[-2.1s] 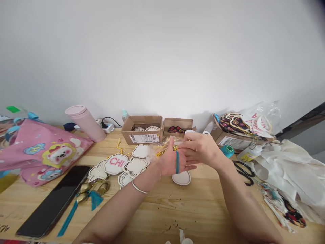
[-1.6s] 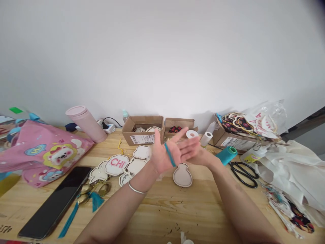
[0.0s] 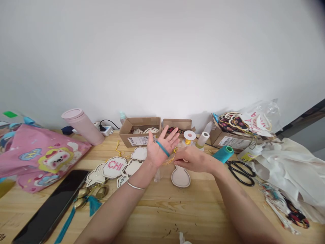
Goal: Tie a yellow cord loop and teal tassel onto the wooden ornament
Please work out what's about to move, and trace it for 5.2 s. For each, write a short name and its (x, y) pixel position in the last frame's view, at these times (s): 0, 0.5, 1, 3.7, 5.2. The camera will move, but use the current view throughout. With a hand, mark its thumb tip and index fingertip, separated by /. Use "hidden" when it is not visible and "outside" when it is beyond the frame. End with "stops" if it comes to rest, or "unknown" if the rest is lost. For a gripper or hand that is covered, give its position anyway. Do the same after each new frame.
teal thread coil: (163, 148) (179, 167) (167, 157) (159, 150) (170, 167)
left hand: (151, 130)/(169, 125) (174, 142)/(199, 155) (152, 131)/(183, 128) (149, 125)/(169, 118) (165, 136)/(200, 152)
right hand: (176, 162)/(177, 166) (181, 153)/(180, 155) (176, 152)/(176, 156) (175, 141)/(168, 152) (174, 151)/(174, 155)

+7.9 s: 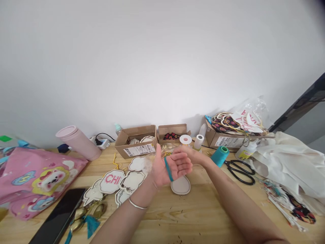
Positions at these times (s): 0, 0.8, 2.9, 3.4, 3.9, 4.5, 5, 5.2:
teal thread coil: (169, 169) (166, 162) (147, 150) (142, 152) (170, 154) (166, 149) (183, 164) (180, 167)
left hand: (159, 144)/(183, 152) (162, 144)/(180, 146) (136, 137)/(145, 127) (133, 133)/(144, 122) (161, 131)/(183, 127) (153, 130)/(170, 126) (176, 140)/(209, 156) (174, 141)/(211, 164)
right hand: (175, 159)/(175, 163) (175, 168)/(178, 173) unknown

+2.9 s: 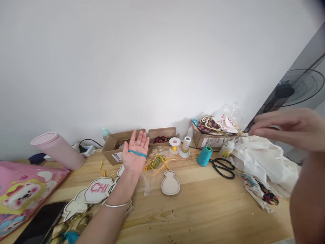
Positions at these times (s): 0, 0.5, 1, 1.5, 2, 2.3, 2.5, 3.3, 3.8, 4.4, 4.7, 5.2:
teal thread coil: (138, 153) (132, 154) (160, 156) (156, 151) (172, 164) (170, 167) (156, 156) (172, 168) (155, 155) (170, 167) stops
left hand: (126, 141)/(135, 130) (123, 137)/(134, 127) (151, 134)/(171, 129) (143, 133)/(160, 129) (166, 142)/(195, 155) (163, 143)/(196, 162) (140, 137)/(163, 129) (165, 145)/(195, 161) (139, 138)/(159, 130) (163, 145)/(188, 157) (167, 147)/(194, 165) (164, 146)/(187, 157)

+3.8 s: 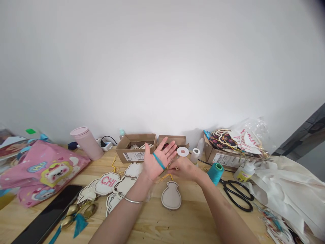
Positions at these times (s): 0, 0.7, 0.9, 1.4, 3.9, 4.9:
teal thread coil: (159, 161) (172, 176) (172, 179) (172, 176) (150, 155) (169, 177)
left hand: (147, 142)/(167, 137) (169, 152)/(192, 170) (172, 155)/(198, 181) (169, 153)/(191, 170) (141, 138)/(154, 131) (167, 150)/(196, 170)
right hand: (170, 171)/(171, 174) (173, 164)/(174, 165) (174, 163)/(175, 166) (180, 167)/(178, 171) (167, 174)/(169, 181) (175, 160)/(180, 169)

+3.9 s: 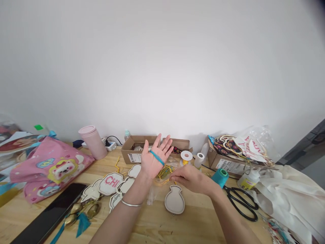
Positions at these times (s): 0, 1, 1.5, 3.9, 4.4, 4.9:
teal thread coil: (157, 157) (175, 180) (161, 164) (162, 162) (177, 178) (166, 167)
left hand: (149, 139)/(161, 133) (174, 153)/(203, 174) (165, 144)/(180, 146) (152, 141)/(169, 136) (172, 154)/(196, 165) (154, 144)/(180, 144)
right hand: (173, 177)/(175, 184) (181, 164)/(186, 173) unknown

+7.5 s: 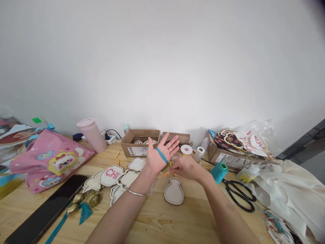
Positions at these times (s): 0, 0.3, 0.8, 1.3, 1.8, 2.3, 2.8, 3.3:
teal thread coil: (162, 155) (170, 162) (177, 173) (181, 178) (183, 179) (184, 180) (183, 184) (169, 164)
teal thread cone: (219, 173) (219, 173) (219, 173) (219, 173) (219, 173) (219, 173) (219, 173) (260, 237)
left hand: (151, 137)/(170, 132) (164, 143)/(184, 147) (173, 149)/(194, 164) (178, 154)/(203, 169) (181, 154)/(203, 171) (188, 158)/(210, 175) (196, 172)/(205, 188) (172, 140)/(190, 148)
right hand: (172, 169)/(175, 174) (174, 163)/(176, 166) (176, 160)/(177, 162) (177, 160)/(177, 161) (192, 158)/(193, 160) (201, 159)/(197, 159) (235, 148)/(230, 146) (240, 220)/(236, 201)

